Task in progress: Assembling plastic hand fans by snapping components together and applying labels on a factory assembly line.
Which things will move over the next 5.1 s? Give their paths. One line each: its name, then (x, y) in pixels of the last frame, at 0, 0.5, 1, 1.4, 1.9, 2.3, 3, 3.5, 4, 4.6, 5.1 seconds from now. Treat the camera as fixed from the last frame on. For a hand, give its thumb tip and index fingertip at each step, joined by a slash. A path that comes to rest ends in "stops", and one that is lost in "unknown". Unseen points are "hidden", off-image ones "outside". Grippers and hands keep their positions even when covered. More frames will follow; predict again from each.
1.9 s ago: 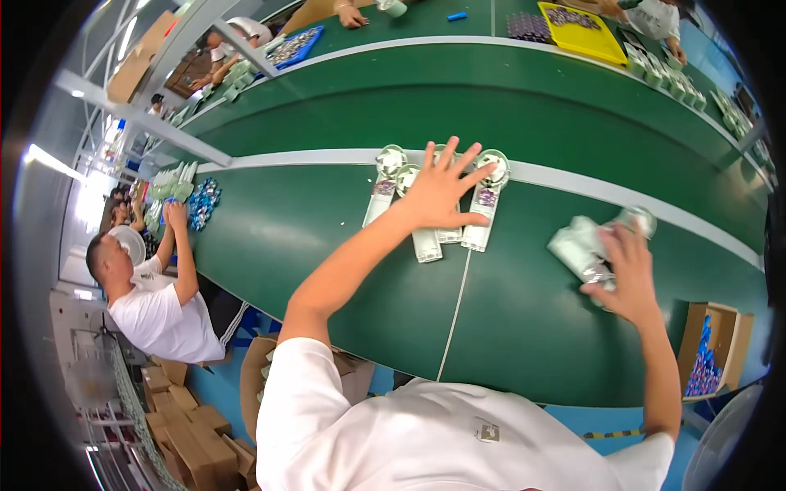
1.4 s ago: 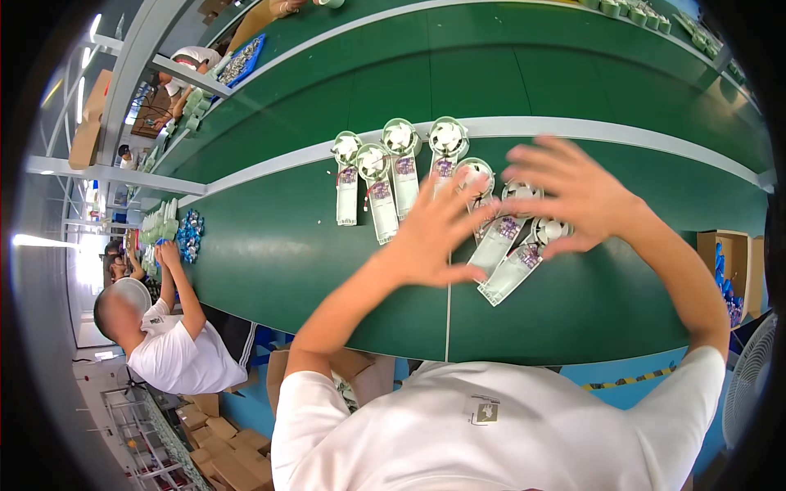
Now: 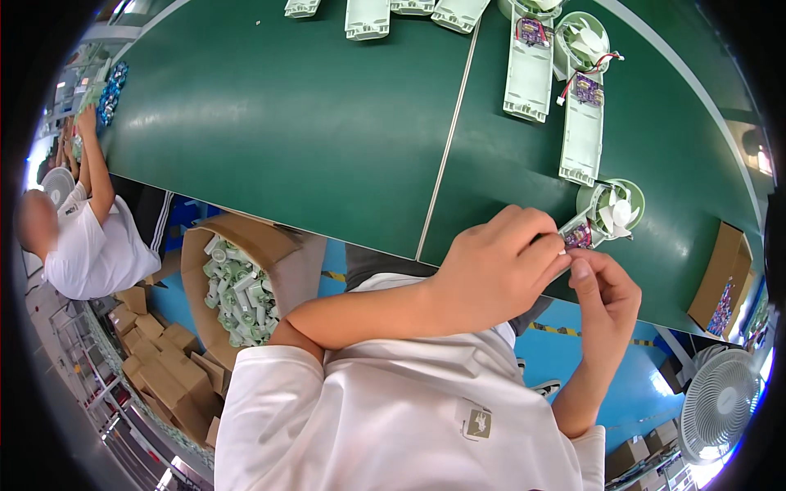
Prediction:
left hand: (554, 259)/(555, 248) (563, 263)/(551, 235) (568, 263)/(546, 260) (564, 269)/(546, 266) (580, 257)/(578, 226) (573, 283)/(604, 259) (577, 278)/(604, 248) (583, 272)/(576, 222) (572, 265)/(544, 260) (574, 267)/(546, 262) (579, 265)/(551, 262)
right hand: (580, 259)/(572, 256) (598, 255)/(596, 247) (596, 246)/(601, 246) (589, 250)/(596, 256) (636, 274)/(635, 262) (611, 264)/(593, 286) (611, 265)/(597, 272) (611, 257)/(607, 256) (608, 247)/(609, 246) (600, 252)/(605, 256) (609, 250)/(609, 249)

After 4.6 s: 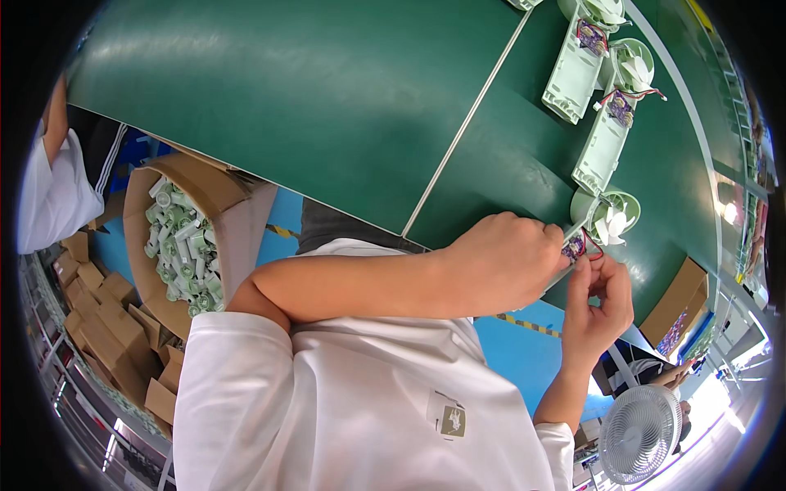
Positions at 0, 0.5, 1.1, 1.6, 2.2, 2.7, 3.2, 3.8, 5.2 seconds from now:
left hand: (555, 268)/(529, 258) (561, 267)/(535, 259) (543, 268)/(533, 260) (537, 284)/(531, 231) outside outside outside (456, 285)/(440, 275) (533, 315)/(560, 293)
right hand: (582, 259)/(586, 264) (590, 258)/(589, 257) (596, 255)/(593, 250) (602, 253)/(590, 238) (696, 317)/(702, 311) unknown

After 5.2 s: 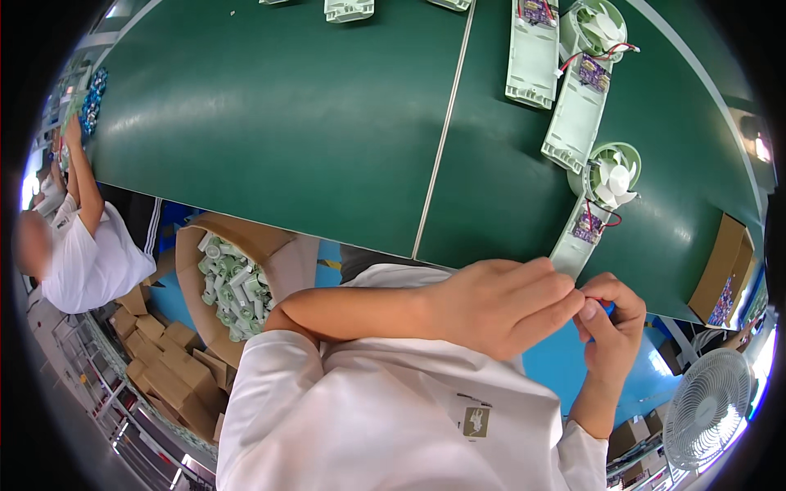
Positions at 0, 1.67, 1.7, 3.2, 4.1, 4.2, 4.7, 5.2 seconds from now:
pale green hand fan with open casing: (589, 225) (594, 216) (594, 216) (584, 254) (591, 246) (591, 246) (589, 245) (608, 224)
blue cylindrical battery: (607, 308) (632, 273) (636, 271) (568, 322) (572, 289) (572, 289) (570, 291) (586, 262)
left hand: (556, 312)/(574, 286) (552, 261)/(549, 253) (553, 261)/(550, 253) (538, 324)/(557, 265) (544, 327)/(565, 260) (541, 326)/(563, 257) (543, 326)/(563, 253) (557, 282)/(564, 241)
right hand: (575, 306)/(576, 301) (610, 240)/(616, 237) (611, 240)/(617, 237) (575, 313)/(587, 298) (573, 289)/(594, 270) (572, 286)/(594, 267) (569, 289)/(589, 265) (583, 257)/(619, 226)

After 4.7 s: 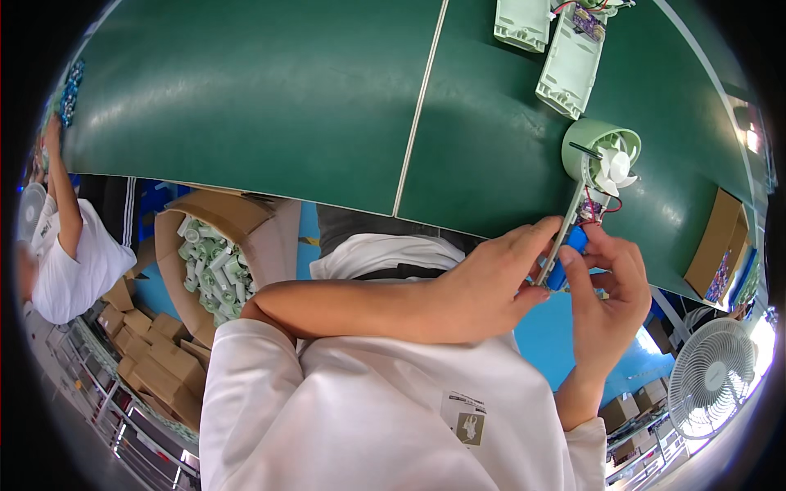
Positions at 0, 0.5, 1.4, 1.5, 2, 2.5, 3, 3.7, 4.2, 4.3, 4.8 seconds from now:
pale green hand fan with open casing: (587, 206) (606, 184) (587, 182) (592, 188) hidden hidden hidden hidden hidden hidden hidden
pale green hand fan with open casing: (585, 32) (585, 32) (585, 32) (585, 32) (585, 32) outside (608, 120) (616, 126) (609, 125) (607, 122) (603, 131)
blue cylindrical battery: (567, 257) (584, 225) (568, 222) (571, 226) outside hidden hidden hidden hidden hidden hidden
left hand: (538, 295)/(558, 216) (553, 247)/(560, 203) (597, 174)/(573, 197) (607, 178)/(581, 196) unknown
right hand: (566, 255)/(587, 229) (580, 221)/(617, 188) (557, 220)/(591, 192) (557, 225)/(592, 195) (569, 95)/(626, 49) (571, 11)/outside (596, 150)/(630, 115) (605, 166)/(594, 164) (611, 155)/(597, 157) (612, 158)/(598, 157) (615, 146)/(614, 139)

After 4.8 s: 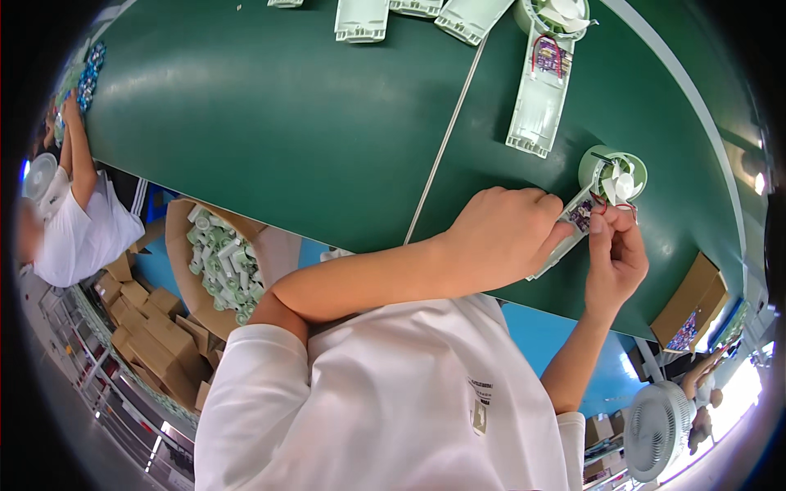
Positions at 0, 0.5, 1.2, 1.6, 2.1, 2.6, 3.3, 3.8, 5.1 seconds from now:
left hand: (565, 234)/(539, 226) (573, 226)/(559, 213) (572, 222)/(559, 197) (567, 224)/(547, 218) (565, 226)/(550, 219) (560, 238)/(539, 220) (580, 264)/(576, 247) (571, 253)/(577, 240) (566, 226)/(540, 222)
right hand: (595, 219)/(596, 212) (609, 215)/(606, 210) (608, 210)/(609, 204) (595, 208)/(598, 205) (593, 207)/(598, 209) (612, 250)/(617, 238) (614, 227)/(584, 223) (599, 246)/(587, 233) (596, 216)/(598, 209)

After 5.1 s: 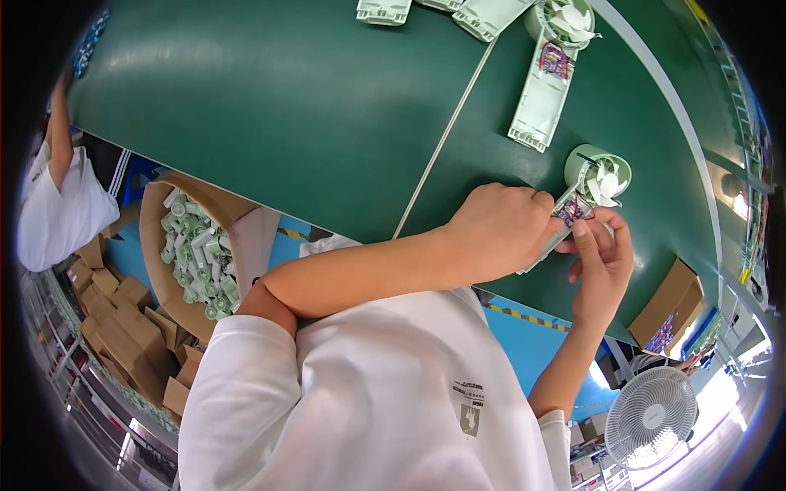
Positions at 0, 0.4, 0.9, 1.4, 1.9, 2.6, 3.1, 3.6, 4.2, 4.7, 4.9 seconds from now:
blue cylindrical battery: hidden hidden hidden (652, 312) (602, 312) hidden hidden (579, 307) (604, 262) (596, 248) (593, 246)
left hand: (553, 228)/(528, 223) (517, 221)/(510, 202) (519, 250)/(517, 238) (566, 315)/(590, 294) (564, 309)/(564, 296) (561, 324)/(578, 314) (550, 313)/(566, 291) (547, 302)/(554, 292) (548, 236)/(526, 209) (553, 228)/(525, 221) (552, 228)/(525, 219)
right hand: (582, 221)/(584, 214) (632, 241)/(625, 224) (665, 276)/(663, 274) (656, 317)/(672, 287) (596, 316)/(620, 313) (501, 336)/(532, 302) (560, 309)/(555, 306) (557, 301)/(558, 294) (585, 240)/(589, 233) (583, 228)/(587, 221) (582, 228)/(584, 223)

